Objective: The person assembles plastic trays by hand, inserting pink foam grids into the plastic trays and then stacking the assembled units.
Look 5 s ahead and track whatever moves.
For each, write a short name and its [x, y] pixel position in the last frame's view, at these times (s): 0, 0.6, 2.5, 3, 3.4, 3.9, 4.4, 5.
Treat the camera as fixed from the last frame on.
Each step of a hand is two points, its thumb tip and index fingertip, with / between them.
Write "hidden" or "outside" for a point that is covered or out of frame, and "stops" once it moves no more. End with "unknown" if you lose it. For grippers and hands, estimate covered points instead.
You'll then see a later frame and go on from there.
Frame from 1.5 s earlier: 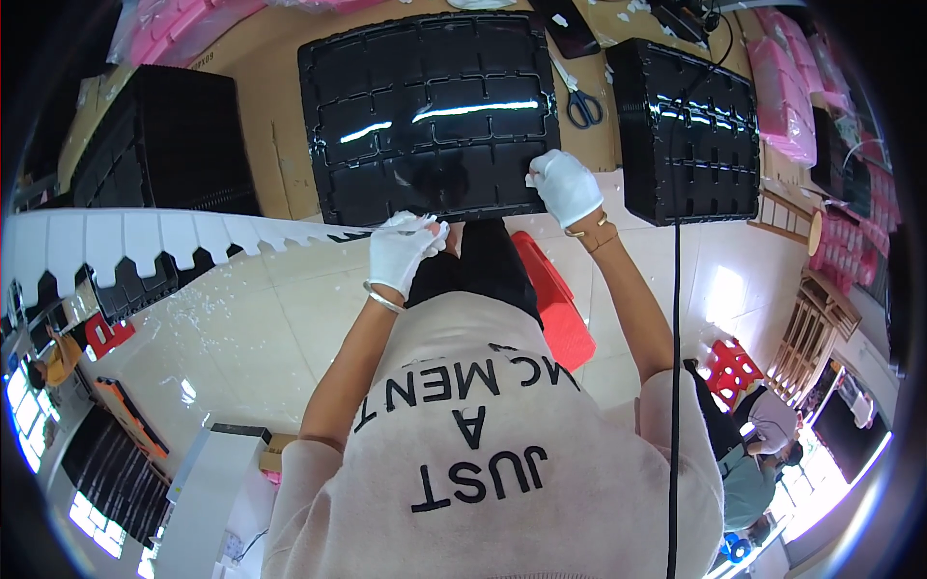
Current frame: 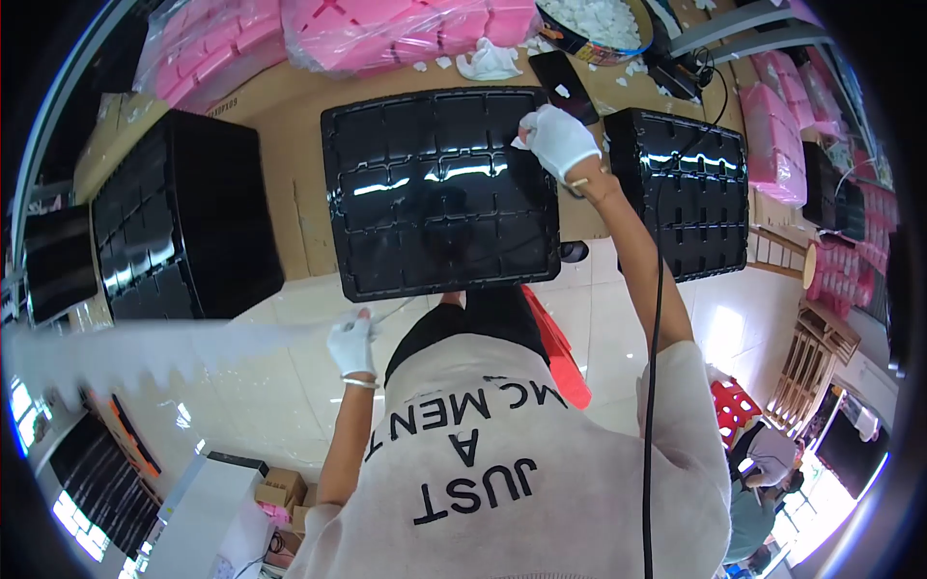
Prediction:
white notched adhesive strip: [152, 350] [126, 330] [109, 170] stops
pink foam grid: hidden hidden outside [431, 3] [421, 5] [430, 10] [427, 104] [435, 178]
left hand: [368, 307]/[366, 308] [327, 280]/[325, 283] [331, 23]/[329, 24] [400, 36]/[425, 25] [409, 46]/[408, 39] [373, 33]/[374, 27] [359, 167]/[352, 159] [368, 265]/[373, 262]
right hand: [521, 139]/[524, 138] [513, 109]/[516, 107] outside [553, 52]/[555, 53] [485, 72]/[469, 79] [537, 74]/[532, 70] [522, 167]/[521, 175] [529, 248]/[528, 248]

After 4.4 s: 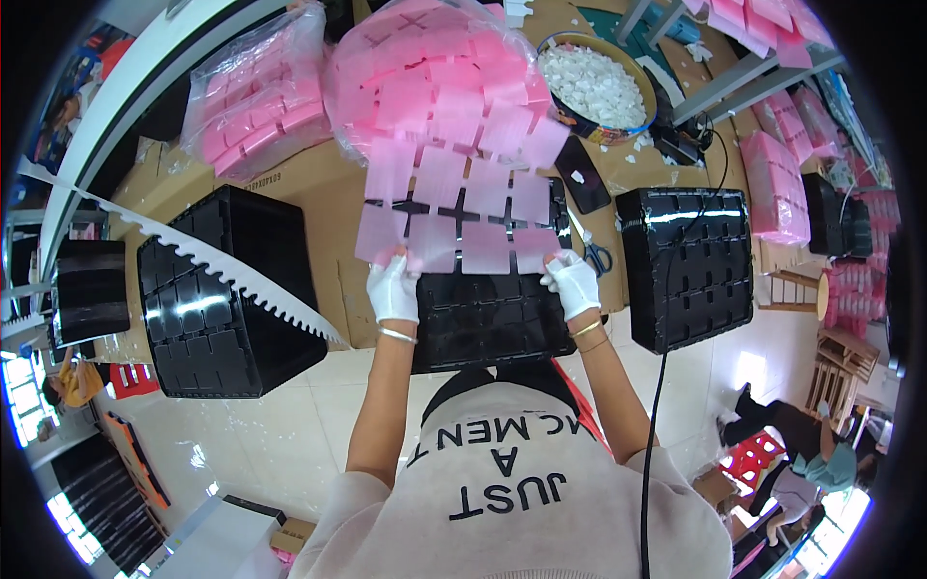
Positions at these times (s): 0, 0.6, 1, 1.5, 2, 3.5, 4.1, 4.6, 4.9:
black plastic tray: [475, 278] [475, 278] [475, 278] [475, 278] [475, 278] [476, 279] [322, 213] [187, 318] [191, 317]
pink foam grid: [461, 195] [468, 262] [470, 268] [480, 264] [474, 270] [478, 273] hidden hidden hidden
left hand: [401, 253]/[394, 245] [407, 340]/[411, 337] [415, 348]/[421, 344] [445, 304]/[431, 277] [409, 234]/[387, 209] [448, 365]/[427, 320] [270, 396]/[252, 389] [214, 378]/[208, 373] [230, 378]/[225, 390]
right hand: [546, 255]/[544, 261] [552, 326]/[552, 325] [557, 322]/[556, 318] [512, 274]/[522, 245] [484, 221]/[513, 194] [554, 354]/[541, 341] [519, 503]/[551, 518] [373, 186]/[350, 153] [238, 263]/[221, 246]

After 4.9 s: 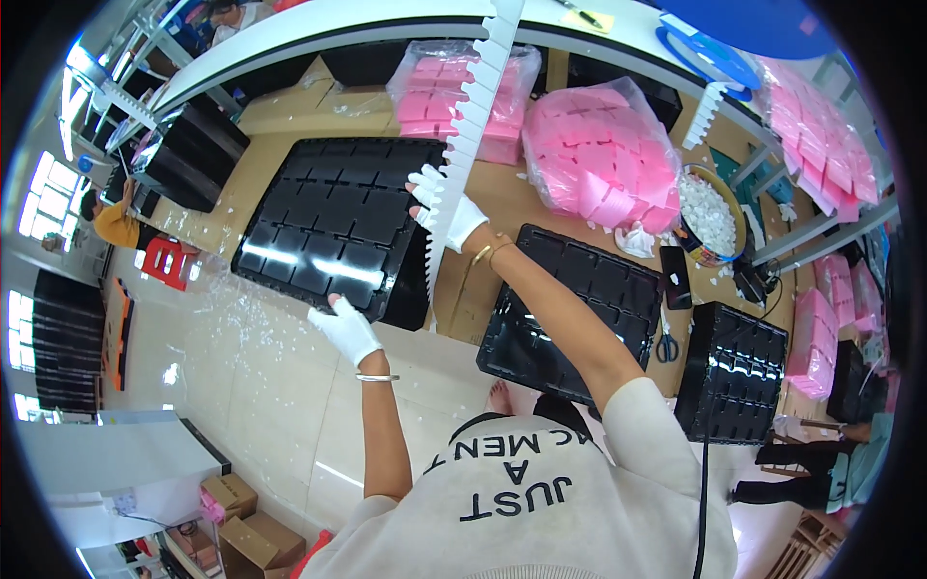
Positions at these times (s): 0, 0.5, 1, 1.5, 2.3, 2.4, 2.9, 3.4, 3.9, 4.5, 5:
white notched adhesive strip: [466, 130] [466, 130] [454, 208] [405, 217] [392, 428] [388, 516] [294, 320] [471, 222] [420, 245] [605, 274] [494, 280]
left hand: [332, 293]/[311, 303] [341, 331]/[326, 323] [466, 376]/[470, 364] [487, 358]/[489, 350] [449, 392]/[443, 394] [455, 392]/[454, 397] [476, 368]/[471, 373] [480, 364]/[479, 366] [490, 370]/[492, 371] [472, 386]/[468, 389] [487, 366]/[480, 371]
right hand: [417, 202]/[408, 181] [444, 209]/[430, 189] [467, 325]/[472, 344] [512, 370]/[508, 366] [536, 247]/[535, 248] [542, 247]/[541, 246] [536, 247]/[540, 244] [516, 355]/[516, 358] [511, 374]/[509, 372] [509, 358]/[517, 350] [511, 351]/[512, 348]

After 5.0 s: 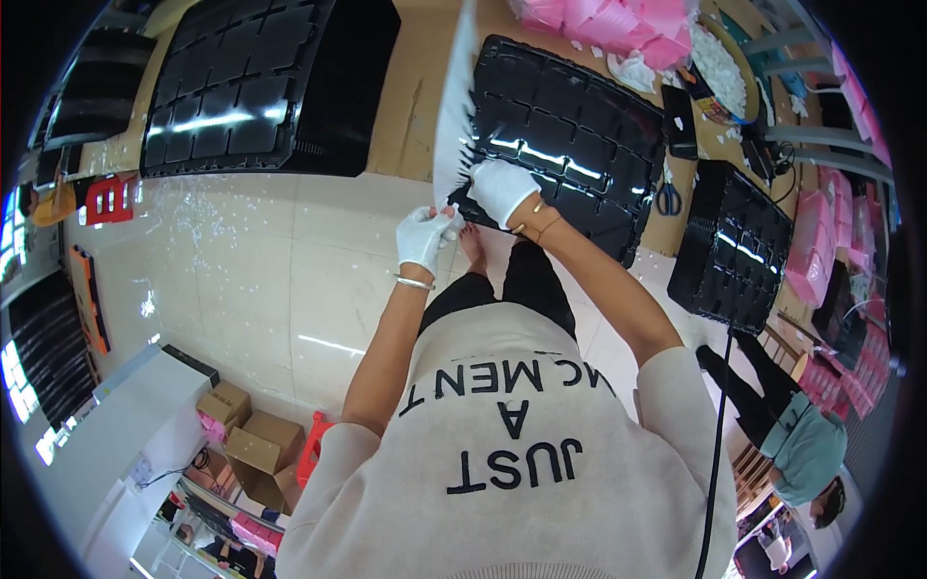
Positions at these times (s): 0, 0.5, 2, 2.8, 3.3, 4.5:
white notched adhesive strip: [456, 101] [472, 106] [348, 153] [624, 250] [544, 174] outside
left hand: [453, 208]/[446, 214] [467, 230]/[464, 230] [482, 284]/[475, 295] [577, 302]/[572, 295] [561, 263]/[560, 265] [426, 254]/[419, 252]
right hand: [483, 187]/[483, 184] [494, 232]/[493, 229] [606, 230]/[613, 228] [591, 292]/[585, 288] [587, 273]/[585, 269] [638, 138]/[642, 138]

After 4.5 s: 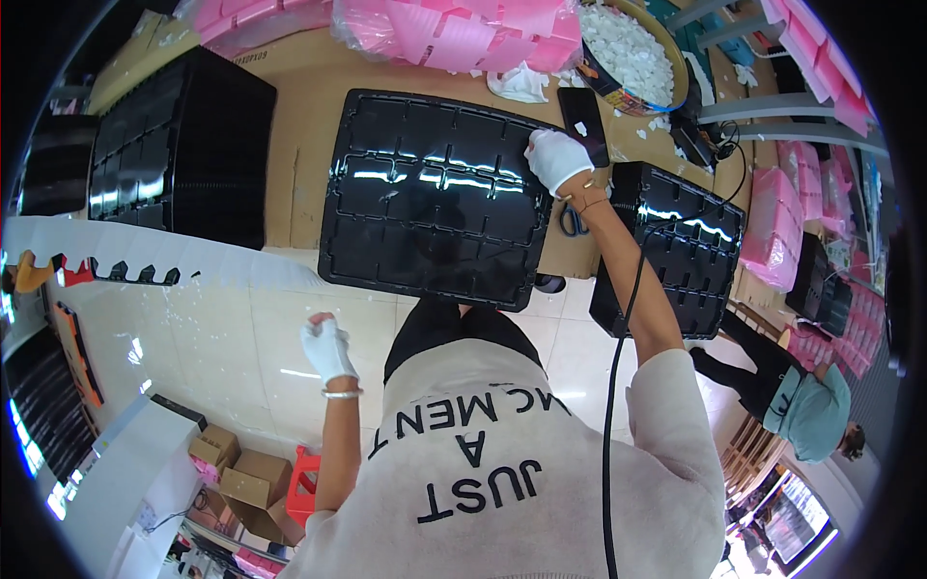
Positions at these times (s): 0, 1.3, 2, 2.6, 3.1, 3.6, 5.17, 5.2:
pink foam grid: hidden [467, 46] [449, 156] [443, 194] [440, 194] [439, 196] [436, 190] [434, 189]
left hand: [329, 316]/[325, 314] [390, 50]/[416, 43] [365, 177]/[378, 160] [371, 210]/[367, 216] [366, 219]/[354, 224] [363, 204]/[340, 182] [383, 275]/[342, 247] [386, 274]/[344, 245]
right hand: [529, 155]/[536, 152] [557, 135]/[546, 131] [535, 219]/[530, 218] [511, 265]/[506, 265] [507, 271]/[505, 269] [511, 251]/[529, 219] [505, 297]/[497, 278] [504, 295]/[497, 279]

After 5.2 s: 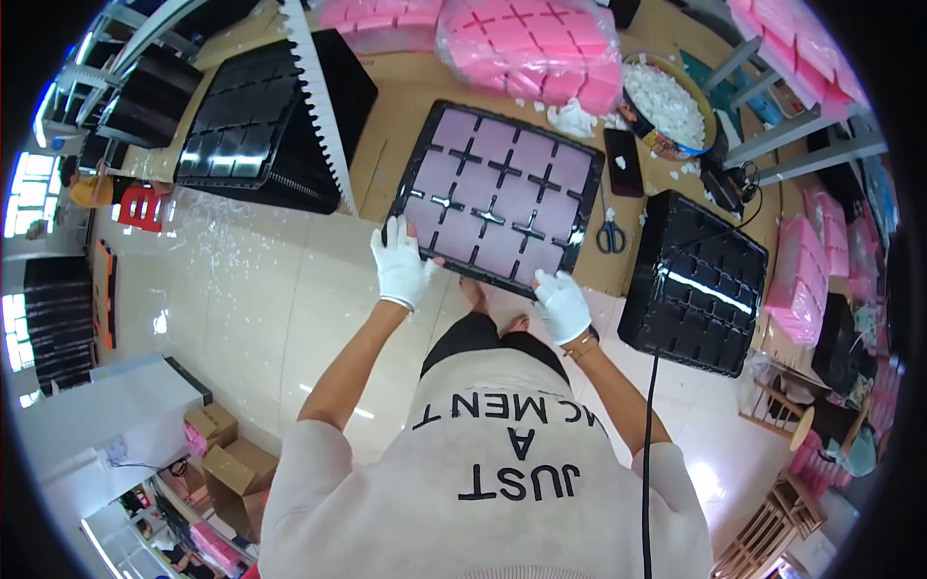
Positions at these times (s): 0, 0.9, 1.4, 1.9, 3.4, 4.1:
black plastic tray: [494, 195] [161, 161] [247, 123] [249, 117] [253, 109] [253, 109]
stack of black plastic trays: [698, 284] [698, 284] [698, 284] [698, 284] [699, 284] [675, 278]
left hand: [438, 260]/[408, 225] [201, 273]/[212, 278] [244, 187]/[240, 203] [244, 194]/[225, 191] [632, 320]/[619, 314] [603, 285]/[600, 280]
right hand: [540, 301]/[536, 283] [593, 183]/[593, 142] [417, 67]/[409, 48] [311, 112]/[298, 97] [761, 291]/[772, 279] [733, 312]/[739, 302]

